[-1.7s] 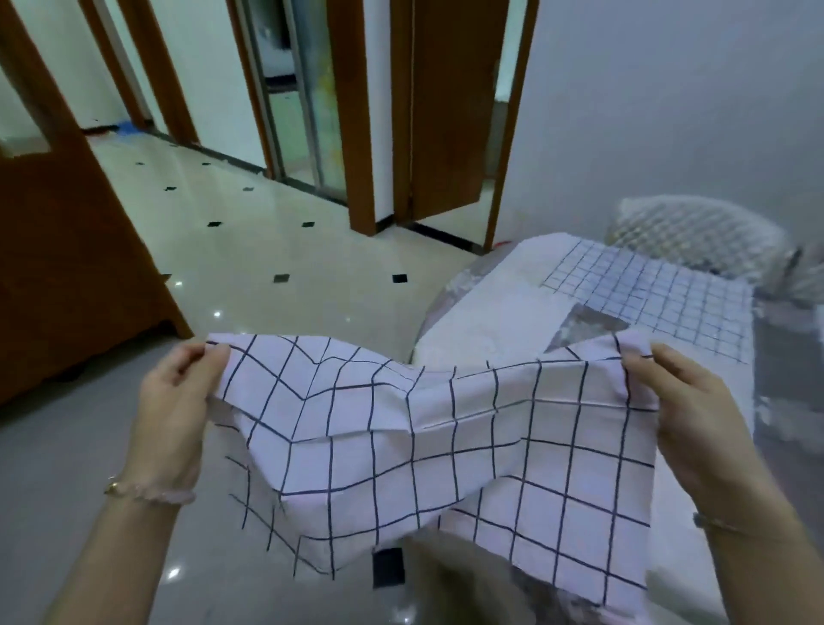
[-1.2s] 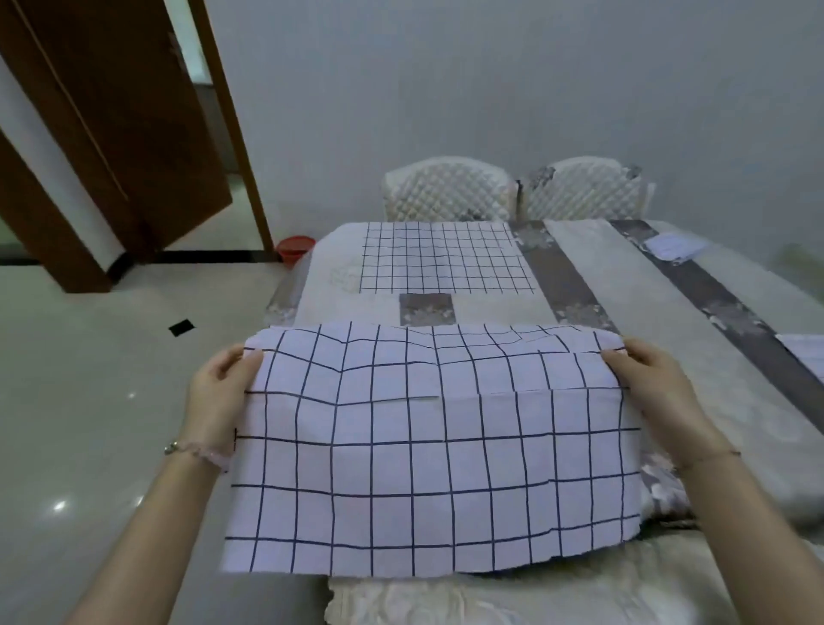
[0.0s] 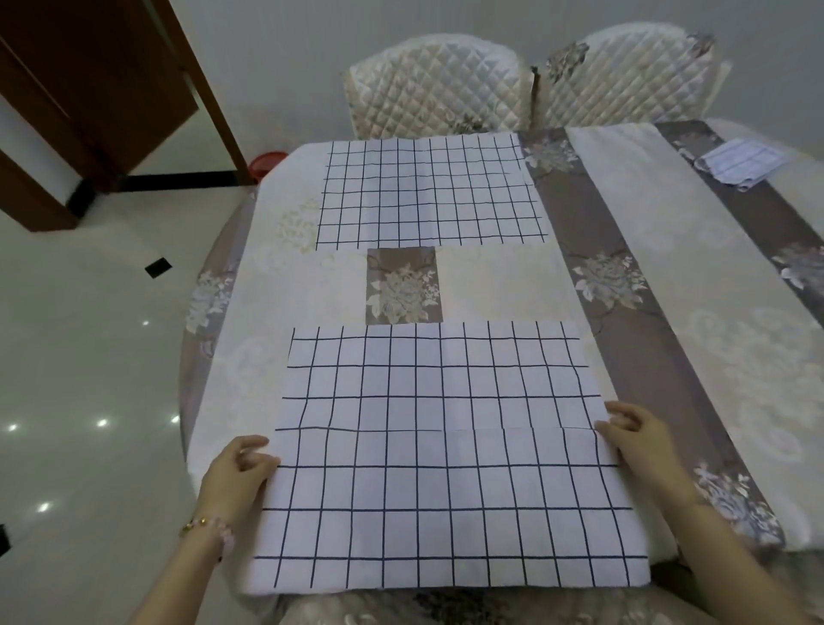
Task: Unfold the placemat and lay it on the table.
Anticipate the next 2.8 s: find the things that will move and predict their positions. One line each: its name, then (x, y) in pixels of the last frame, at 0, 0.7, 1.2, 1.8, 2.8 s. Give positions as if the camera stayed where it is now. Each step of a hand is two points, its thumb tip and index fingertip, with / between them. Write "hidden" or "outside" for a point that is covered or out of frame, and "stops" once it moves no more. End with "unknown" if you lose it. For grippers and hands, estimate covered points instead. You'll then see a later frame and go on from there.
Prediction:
white grid-patterned placemat: (440, 432) (439, 418) stops
left hand: (275, 462)/(270, 445) (334, 459)/(341, 441) (398, 487)/(401, 472) (398, 494)/(401, 472) (323, 380)/(325, 356)
right hand: (596, 424)/(602, 408) (566, 416)/(557, 398) (498, 401)/(489, 375) (531, 335)/(532, 313) (520, 468)/(515, 424)

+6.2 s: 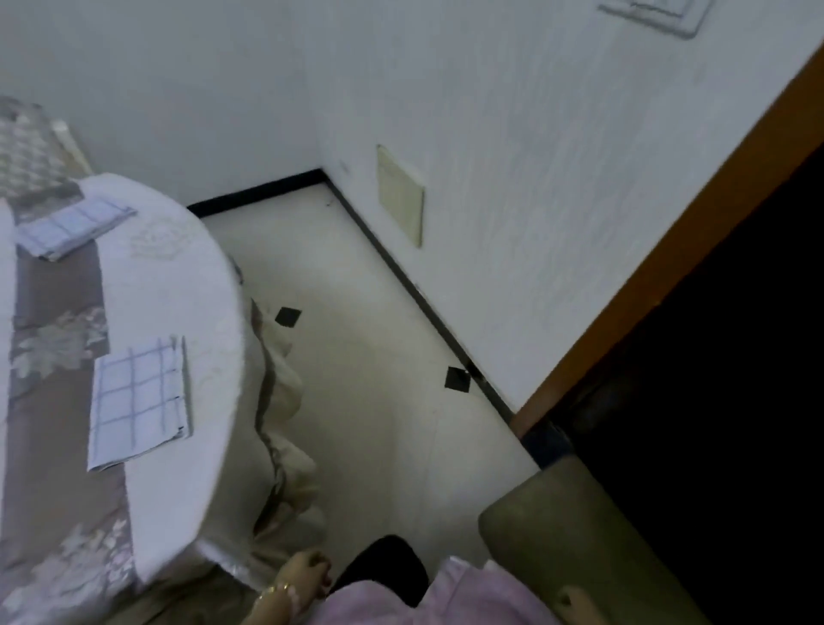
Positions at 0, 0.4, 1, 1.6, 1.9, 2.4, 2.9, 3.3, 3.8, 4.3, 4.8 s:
white grid-patterned placemat: (138, 401) (138, 401) (138, 401) (153, 391) (165, 367) (131, 300) (147, 289) (171, 321) (188, 341) (191, 338) (178, 332)

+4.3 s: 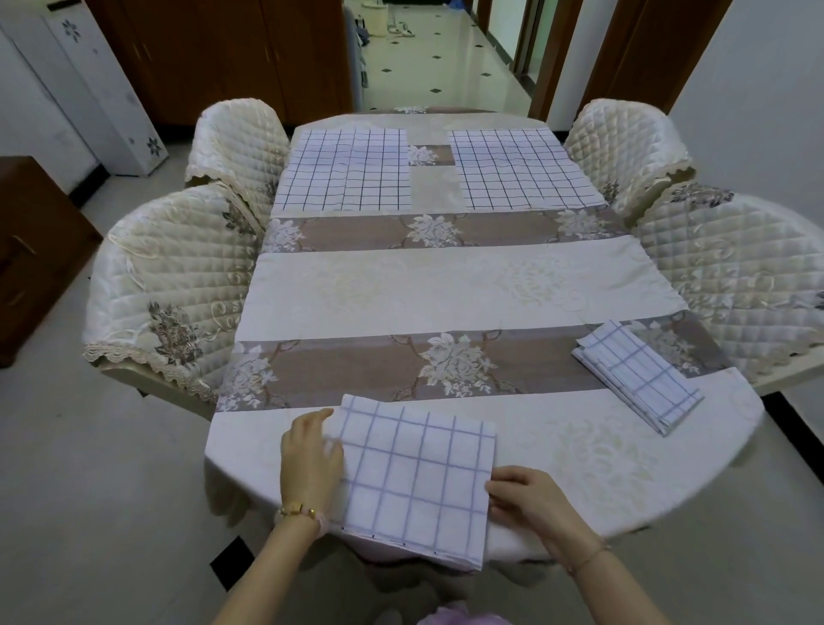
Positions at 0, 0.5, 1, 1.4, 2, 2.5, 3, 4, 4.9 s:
white grid-patterned placemat: (412, 477) (397, 468) (387, 464) (393, 461) (433, 470) (429, 470) (464, 459) (469, 463) (428, 435)
left hand: (334, 441)/(333, 414) (464, 547)/(461, 510) (428, 486)/(425, 501) (431, 474)/(444, 491) (360, 429)/(361, 436) (315, 378)/(315, 389) (334, 459)/(333, 452) (367, 532)/(359, 544) (261, 430)/(243, 420)
right hand: (485, 489)/(480, 489) (469, 478)/(461, 475) (439, 487)/(435, 463) (434, 483)/(429, 463) (516, 456)/(506, 454) (538, 391)/(531, 395) (552, 375)/(546, 380) (375, 554)/(378, 516) (562, 397)/(553, 395)

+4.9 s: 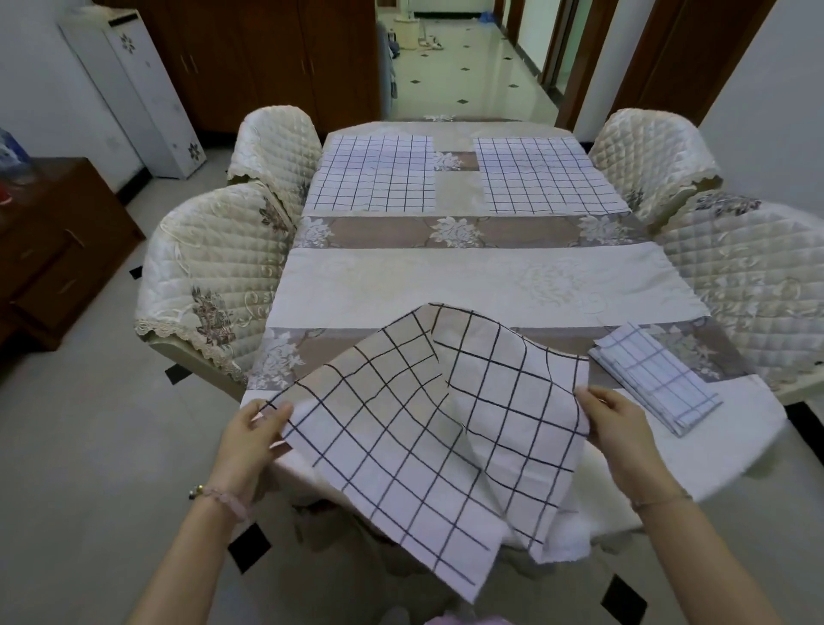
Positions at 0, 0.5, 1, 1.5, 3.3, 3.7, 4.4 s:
white grid-patterned placemat: (444, 419) (451, 379) (477, 392) (475, 398) hidden hidden (340, 251)
left hand: (290, 403)/(273, 395) (298, 301)/(294, 316) (344, 383)/(341, 382) (338, 381)/(339, 393) unknown
right hand: (576, 389)/(567, 388) (610, 317)/(604, 317) (607, 334)/(594, 348) (610, 419)/(616, 443) unknown

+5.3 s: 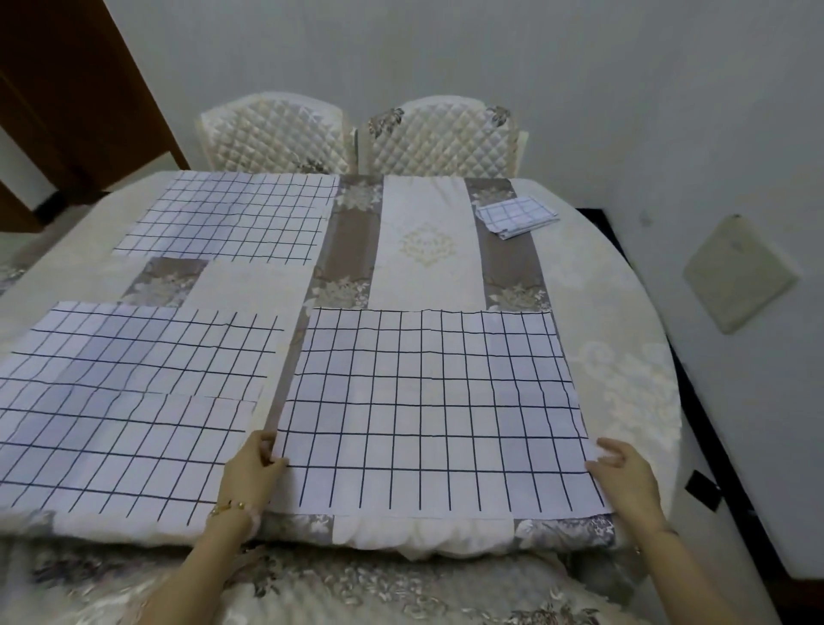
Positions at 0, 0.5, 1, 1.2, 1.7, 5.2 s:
left hand: (283, 457)/(278, 440) (403, 462)/(394, 442) (399, 454)/(398, 431) (403, 430)/(403, 408) (398, 379)/(397, 370) unknown
right hand: (590, 465)/(598, 445) (472, 441)/(466, 417) (520, 357)/(522, 337) (520, 359)/(523, 336) (513, 452)/(503, 439) unknown

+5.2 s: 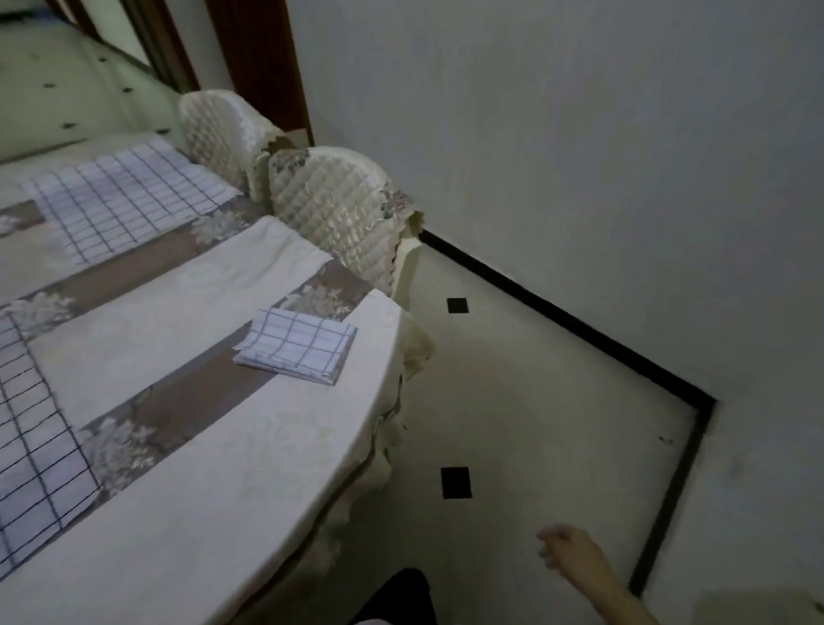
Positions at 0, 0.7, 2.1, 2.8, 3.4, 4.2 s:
white grid-patterned placemat: (296, 344) (302, 343) (283, 343) (288, 373) (289, 355) (293, 318)

